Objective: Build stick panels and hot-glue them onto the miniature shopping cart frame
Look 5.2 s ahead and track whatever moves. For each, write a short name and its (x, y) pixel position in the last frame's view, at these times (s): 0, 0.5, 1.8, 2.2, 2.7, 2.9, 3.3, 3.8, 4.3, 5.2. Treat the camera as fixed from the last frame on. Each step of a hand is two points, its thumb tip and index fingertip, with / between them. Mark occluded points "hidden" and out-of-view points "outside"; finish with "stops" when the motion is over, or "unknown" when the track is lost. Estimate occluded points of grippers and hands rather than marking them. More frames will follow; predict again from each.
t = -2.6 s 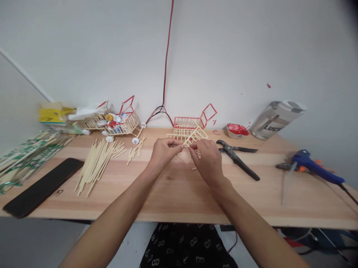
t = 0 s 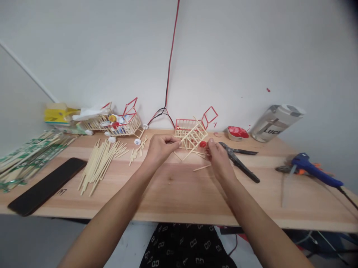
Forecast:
ladder-like wooden stick panel: (192, 138) (195, 138) (198, 136) (202, 134) (206, 132) (205, 133) (204, 134) (203, 134) (204, 134) (206, 133)
left hand: (181, 143)/(182, 145) (184, 142)/(184, 143) (185, 136)/(185, 136) (181, 129)/(184, 132) (193, 133)/(195, 129) (194, 133)/(195, 130) (193, 134)/(197, 135) (193, 135)/(196, 136) (186, 131)/(187, 135) (207, 139)/(201, 137)
right hand: (209, 139)/(204, 146) (193, 149)/(190, 148) (198, 146)/(197, 148) (202, 143)/(200, 144) (203, 142)/(201, 144) (202, 142)/(201, 144) (201, 144)/(200, 145) (201, 144)/(200, 146) (203, 142)/(202, 145) (205, 141)/(205, 144)

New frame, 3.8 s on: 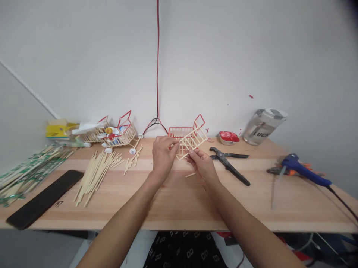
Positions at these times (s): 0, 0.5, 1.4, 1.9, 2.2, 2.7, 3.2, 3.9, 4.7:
left hand: (180, 143)/(184, 143) (173, 139)/(176, 143) (193, 146)/(190, 144) (192, 145)/(189, 144) (191, 146)/(187, 145) (188, 146)/(184, 145) (187, 147)/(183, 147) (189, 151)/(186, 150) (187, 151)/(185, 149)

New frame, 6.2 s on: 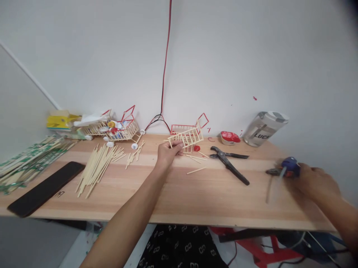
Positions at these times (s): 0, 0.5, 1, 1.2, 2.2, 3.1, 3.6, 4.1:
blue hot glue gun: (293, 167) (308, 165) (232, 160) (214, 155) (210, 155) stops
right hand: (291, 173)/(295, 168) (296, 173)/(306, 175) (227, 169)/(223, 170) (212, 161)/(207, 165) (208, 160)/(204, 166) stops

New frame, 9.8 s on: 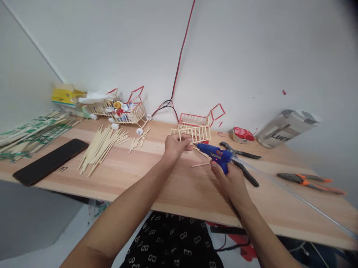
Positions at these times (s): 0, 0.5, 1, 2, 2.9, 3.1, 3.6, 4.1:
ladder-like wooden stick panel: (195, 135) (195, 134) (197, 131) (198, 128) (189, 132) (190, 136) (190, 142) (189, 143)
blue hot glue gun: (218, 154) (263, 160) (308, 167) (322, 180) stops
left hand: (192, 140)/(192, 139) (192, 139)/(191, 138) (195, 137)/(192, 135) (195, 134)/(192, 133) (186, 138)/(181, 136) (187, 142)/(183, 141) (189, 147)/(185, 146) (190, 148)/(184, 147)

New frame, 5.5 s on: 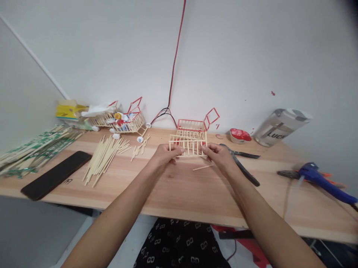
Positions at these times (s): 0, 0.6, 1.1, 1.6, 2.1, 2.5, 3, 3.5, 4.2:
ladder-like wooden stick panel: (189, 148) (188, 149) (192, 143) (190, 140) (188, 139) (196, 147) (191, 144) (190, 147) (184, 153)
left hand: (188, 150)/(183, 153) (188, 150)/(183, 152) (184, 149)/(181, 149) (180, 145)/(178, 145) (179, 144)/(177, 143) (184, 151)/(183, 151) (181, 149)/(179, 150) (177, 151)/(173, 153) (168, 153)/(168, 152)
right hand: (202, 147)/(202, 152) (202, 148)/(201, 151) (206, 144)/(206, 149) (205, 144)/(203, 143) (206, 143)/(205, 138) (218, 137)/(205, 142) (208, 143)/(205, 147) (204, 149)/(206, 157) (199, 154)/(199, 155)

